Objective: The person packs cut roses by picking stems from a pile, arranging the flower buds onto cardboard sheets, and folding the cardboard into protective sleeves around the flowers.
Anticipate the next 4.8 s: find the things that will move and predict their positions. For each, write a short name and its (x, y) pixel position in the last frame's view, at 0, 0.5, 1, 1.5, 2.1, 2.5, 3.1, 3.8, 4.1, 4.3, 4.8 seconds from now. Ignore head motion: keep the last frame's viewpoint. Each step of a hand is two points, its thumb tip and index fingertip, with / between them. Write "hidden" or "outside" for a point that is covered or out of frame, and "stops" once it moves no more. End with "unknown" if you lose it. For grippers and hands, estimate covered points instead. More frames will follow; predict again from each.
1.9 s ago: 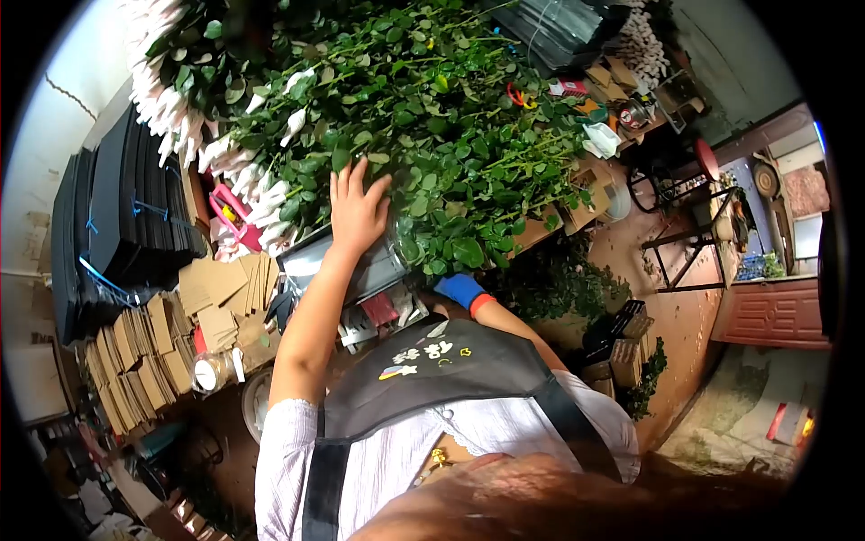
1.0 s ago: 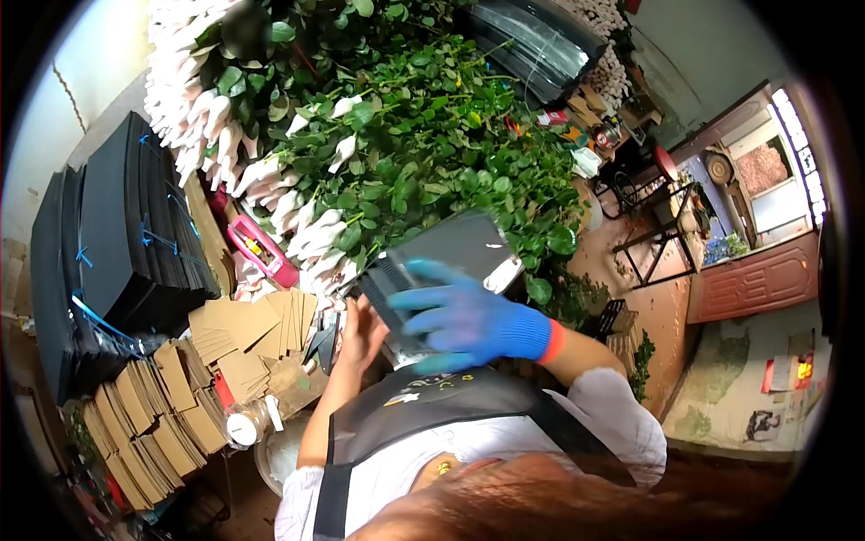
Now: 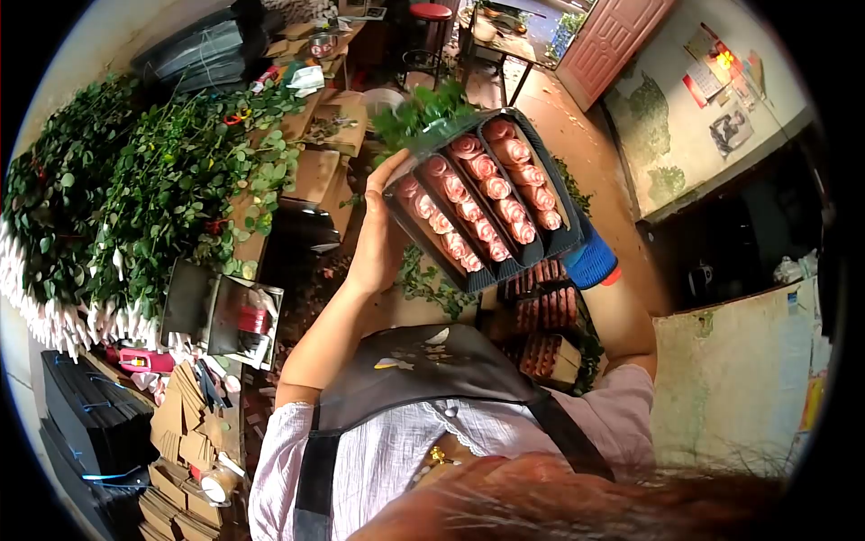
rose bouquet in black wrapping: (480, 193) (494, 206) (559, 152) (550, 212) (540, 222) (540, 222) hidden hidden hidden hidden hidden
large corrugated cardboard sheet: (309, 179) (309, 179) (309, 179) (309, 179) (309, 179) (309, 179) (353, 166) (284, 184) (174, 239) (190, 275) (202, 310)
left hand: (368, 190)/(406, 151) (410, 150)/(442, 148) (377, 227)/(380, 235) (406, 248)/(404, 254) (414, 270)/(410, 275) (394, 302)/(392, 304) (320, 268)/(309, 262) (288, 226)/(285, 220) (229, 290)/(248, 295) (197, 310)/(218, 309) (215, 326)/(212, 324)

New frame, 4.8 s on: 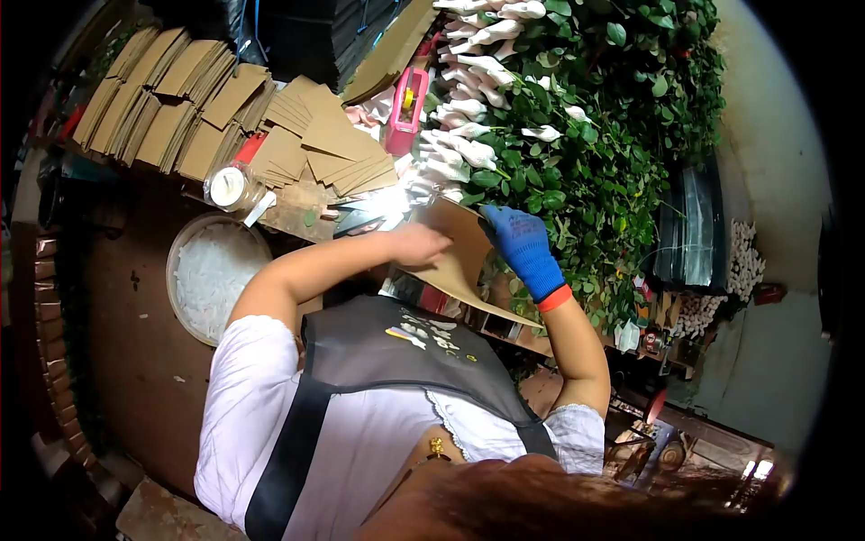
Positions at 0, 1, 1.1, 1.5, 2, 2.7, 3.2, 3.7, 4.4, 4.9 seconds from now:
small cardboard piece: (338, 135) (338, 135) (338, 135) (330, 159) (432, 248) (462, 263) stops
leafy rose stem: hidden hidden hidden hidden hidden hidden (585, 145) (617, 183) (502, 291) (502, 291)
leafy rose stem: hidden hidden hidden hidden hidden hidden hidden hidden (587, 227) (657, 178)
left hand: (439, 266)/(439, 248) (430, 254)/(449, 233) (437, 252)/(451, 229) (442, 276)/(457, 241) (423, 270)/(428, 248) (423, 273)/(435, 253) (421, 270)/(437, 250) (423, 268)/(440, 251) (424, 277)/(429, 261) (423, 278)/(431, 267)
right hand: (483, 224)/(489, 216) (383, 266)/(375, 236) (342, 200)/(342, 167) (361, 146)/(357, 137) (444, 256)/(446, 264) (539, 218)/(539, 200) (633, 201)/(645, 190) (648, 237)/(661, 227) (576, 281)/(579, 270) (670, 213)/(677, 197)

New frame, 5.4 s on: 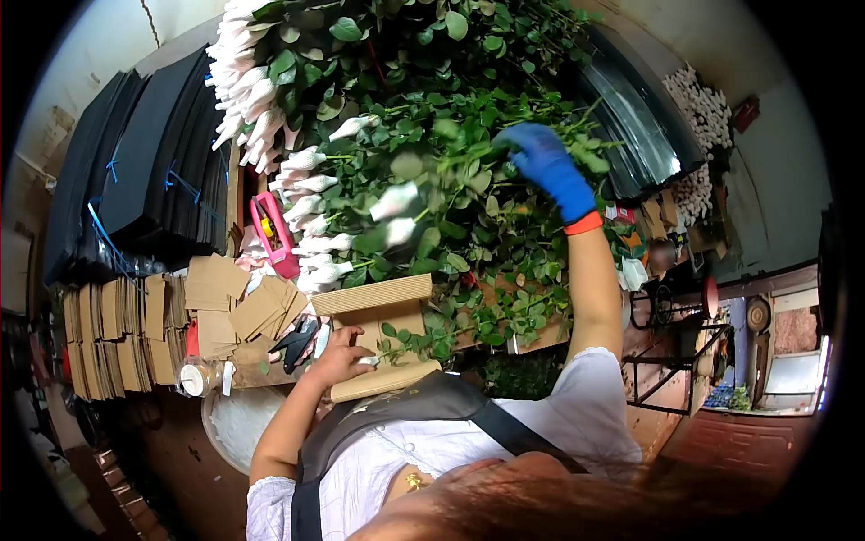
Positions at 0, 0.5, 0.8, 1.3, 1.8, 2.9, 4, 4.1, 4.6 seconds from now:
leafy rose stem: (473, 160) (459, 104) stops
leafy rose stem: hidden (447, 171) (426, 184) (433, 327) (450, 335) hidden hidden hidden hidden
leafy rose stem: hidden hidden hidden hidden (437, 250) (445, 332) (445, 332) (445, 332) hidden
leafy rose stem: hidden hidden hidden hidden hidden hidden (417, 232) (429, 227) (438, 317)
left hand: (370, 371)/(371, 356) (369, 371)/(371, 356) (370, 369)/(371, 357) (369, 367)/(356, 322) (366, 357)/(369, 343) (368, 351)/(365, 333) (367, 343)/(363, 334) (366, 343)/(363, 330) (366, 342)/(352, 318)
right hand: (506, 153)/(496, 144) (476, 180)/(476, 176) (496, 157)/(492, 140) (500, 317)/(495, 309) (475, 214)/(474, 202) (470, 252)/(473, 243) (471, 216)/(450, 204) (499, 203)/(475, 184) (492, 300)/(476, 296)

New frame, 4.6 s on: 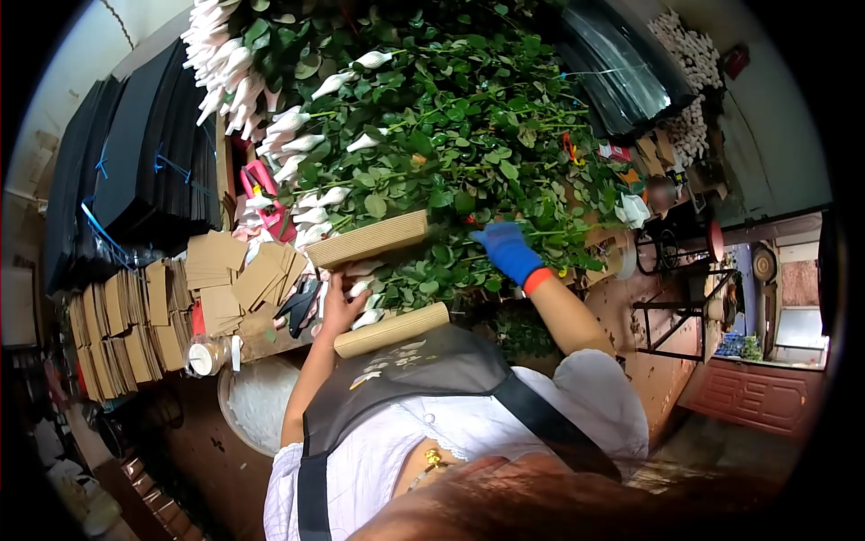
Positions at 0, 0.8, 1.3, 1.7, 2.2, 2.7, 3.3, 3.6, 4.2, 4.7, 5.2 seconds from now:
leafy rose stem: hidden (400, 165) (431, 259) hidden hidden hidden hidden hidden hidden hidden hidden
leafy rose stem: hidden hidden hidden (400, 275) (406, 263) (425, 253) stops
white foam bud net: hidden hidden hidden hidden hidden (354, 308) (354, 308) (354, 308) (358, 305) (322, 316) hidden
left hand: (369, 293)/(352, 271) (368, 294)/(352, 270) (368, 292)/(353, 269) (367, 291)/(352, 271) (369, 292)/(359, 277) (316, 282)/(320, 290) (327, 277)/(332, 285) (335, 296)/(327, 300) (358, 311)/(349, 309) (338, 316)/(327, 318) (349, 312)/(355, 319)
right hand: (492, 240)/(476, 238) (519, 174)/(503, 165) (449, 191)/(438, 172) (490, 234)/(473, 225) (387, 283)/(385, 262) (389, 267)/(389, 250) (389, 274)/(393, 251) (389, 287)/(395, 260) (390, 298)/(390, 264) (373, 290)/(372, 263) (380, 315)/(388, 309)

